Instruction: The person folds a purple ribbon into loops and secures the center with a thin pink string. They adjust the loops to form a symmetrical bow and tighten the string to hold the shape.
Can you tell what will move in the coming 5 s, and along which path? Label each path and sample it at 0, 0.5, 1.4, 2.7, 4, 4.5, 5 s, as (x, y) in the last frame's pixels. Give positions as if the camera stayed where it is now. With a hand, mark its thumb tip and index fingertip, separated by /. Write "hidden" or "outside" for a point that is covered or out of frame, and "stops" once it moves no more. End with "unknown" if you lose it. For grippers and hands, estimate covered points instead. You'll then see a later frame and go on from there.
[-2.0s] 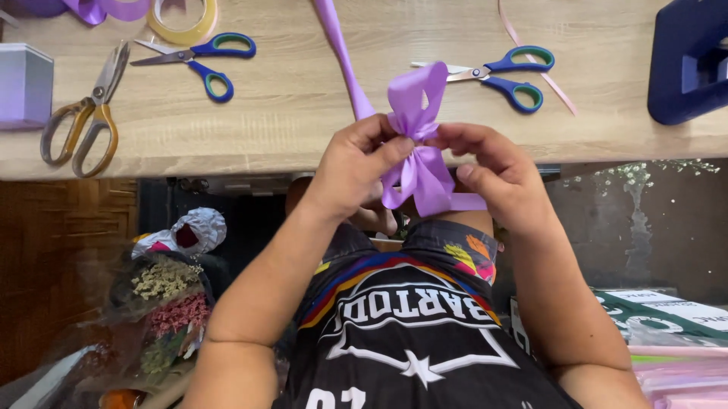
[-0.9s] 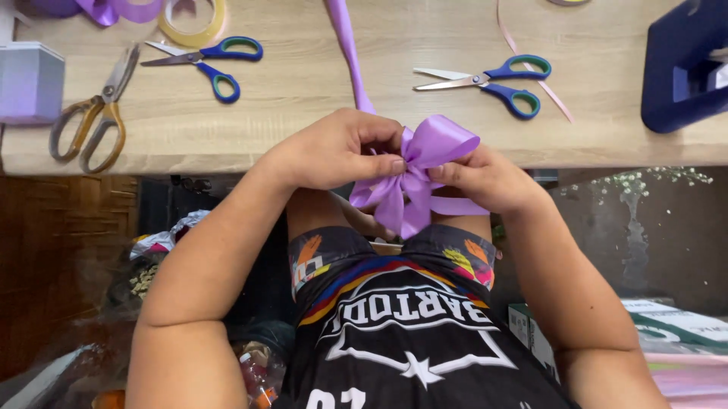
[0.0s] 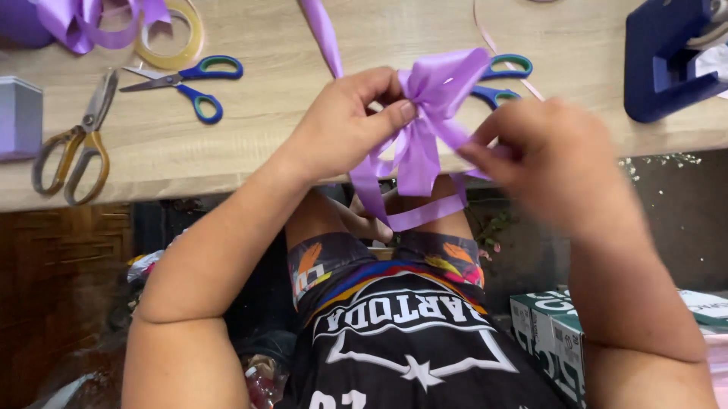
purple satin ribbon bow with long tail: (419, 109) (400, 128) (413, 171) (404, 162) (389, 153) (387, 142) (387, 140)
left hand: (411, 109)/(397, 117) (391, 130)/(399, 123) (407, 176)/(408, 175) (397, 162)/(395, 160) (383, 151)/(383, 147) (382, 139)/(381, 137) (380, 140)/(378, 141)
right hand: (459, 145)/(489, 150) (447, 151)/(418, 112) (513, 164)/(531, 163) (436, 104)/(444, 123) (501, 119)/(456, 105) (402, 134)/(411, 140) (399, 141)/(405, 143)

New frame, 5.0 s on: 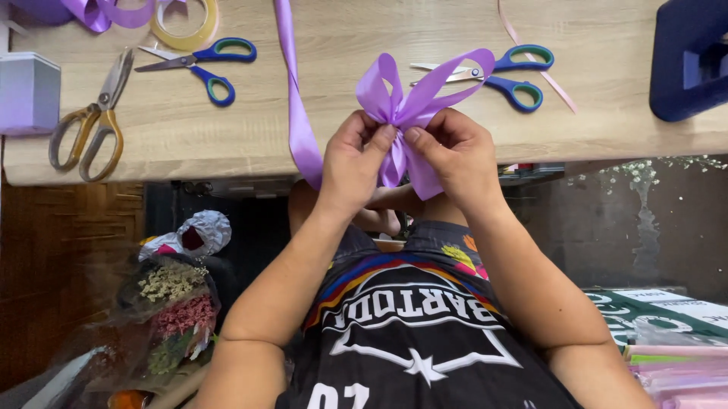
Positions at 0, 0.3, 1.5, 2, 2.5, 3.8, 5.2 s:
purple satin ribbon bow with long tail: (398, 128) (396, 132) (410, 146) (410, 148) (413, 149) (415, 142) (397, 133)
left hand: (391, 127)/(389, 129) (392, 132)/(388, 134) (406, 148)/(403, 144) (406, 145)/(410, 140) (406, 155)/(404, 151) (413, 147)/(405, 153) (390, 133)/(394, 135)
right hand: (410, 129)/(416, 132) (404, 133)/(410, 134) (413, 149)/(426, 143) (414, 155)/(425, 152) (417, 152)/(426, 151) (430, 153)/(446, 155) (478, 160)/(461, 141)

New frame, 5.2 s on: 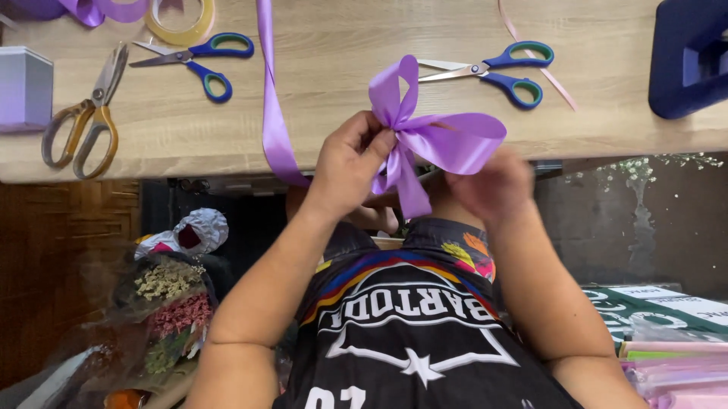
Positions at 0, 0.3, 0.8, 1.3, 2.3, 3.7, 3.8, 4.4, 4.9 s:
purple satin ribbon bow with long tail: (399, 131) (404, 140) (406, 164) (416, 162) (411, 160) (414, 169) (411, 165) (390, 135) (386, 136)
left hand: (392, 131)/(396, 132) (398, 138)/(397, 140) (401, 164)/(395, 171) (412, 165)/(411, 167) (406, 163)/(409, 162) (414, 171)/(417, 167) (409, 167)/(410, 162) (388, 140)/(391, 133) (384, 136)/(386, 129)
right hand: (481, 158)/(464, 139) (490, 107)/(480, 121) (458, 150)/(464, 162) (465, 128)/(462, 137) (504, 108)/(492, 118) (452, 127)/(447, 140) (455, 125)/(450, 140) (470, 136)/(460, 135) (416, 174)/(409, 152)

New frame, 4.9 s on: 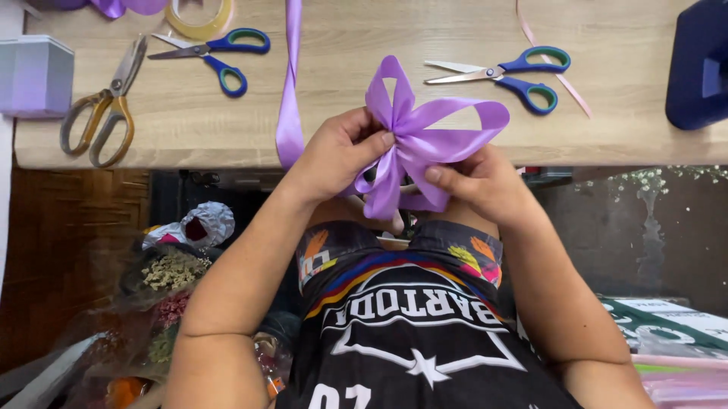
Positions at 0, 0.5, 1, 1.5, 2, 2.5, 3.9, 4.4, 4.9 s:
purple satin ribbon bow with long tail: (398, 136) (401, 134) (387, 112) (324, 66) (413, 115) (409, 136) (413, 135) (419, 136) (424, 136)
left hand: (396, 136)/(398, 129) (394, 133)/(393, 130) (379, 113)/(381, 108) (319, 68)/(326, 60) (406, 119)/(421, 98) (405, 139)/(413, 117) (409, 130)/(409, 127) (417, 134)/(417, 132) (419, 134)/(420, 133)
right hand: (426, 175)/(420, 152) (413, 166)/(427, 150) (441, 148)/(445, 139) (490, 210)/(485, 200) (465, 134)/(472, 114) (449, 136)/(453, 142) (498, 128)/(487, 116) (454, 183)/(457, 146) (429, 150)/(437, 138)

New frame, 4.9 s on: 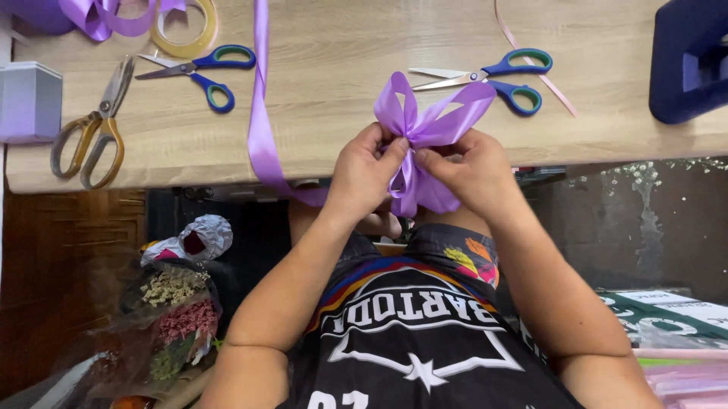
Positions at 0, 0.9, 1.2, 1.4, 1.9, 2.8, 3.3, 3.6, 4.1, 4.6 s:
purple satin ribbon bow with long tail: (411, 143) (415, 139) (411, 135) (411, 134) (411, 134) (416, 137) (423, 134) (422, 135) (424, 136) (417, 138)
right hand: (415, 156)/(424, 144) (418, 144)/(422, 131) (414, 144)/(423, 134) (416, 143)/(424, 131) (416, 141)/(422, 136) (418, 150)/(427, 136) (433, 146)/(438, 128) (435, 150)/(442, 132) (423, 153)/(438, 133) (426, 158)/(436, 141)

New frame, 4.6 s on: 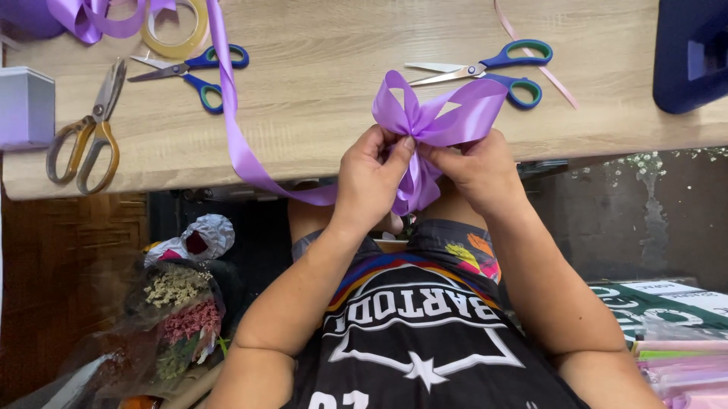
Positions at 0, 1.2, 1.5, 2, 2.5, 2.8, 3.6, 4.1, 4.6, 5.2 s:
purple satin ribbon bow with long tail: (414, 137) (415, 141) (416, 145) (404, 151) (400, 150) (399, 147) (387, 139) (380, 140) (394, 140) (377, 132)
left hand: (407, 143)/(407, 138) (410, 146)/(413, 139) (413, 151)/(413, 144) (399, 152)/(405, 144) (400, 153)/(398, 147) (398, 147)/(396, 150) (384, 142)/(380, 141) (375, 141)/(380, 138) (393, 143)/(386, 134) (376, 133)/(382, 129)
right hand: (424, 157)/(433, 139) (435, 162)/(441, 143) (426, 164)/(436, 150) (412, 165)/(423, 142) (408, 162)/(416, 149) (409, 156)/(414, 150) (401, 177)/(401, 151) (400, 181)/(395, 152) (421, 176)/(411, 159) (432, 157)/(422, 142)

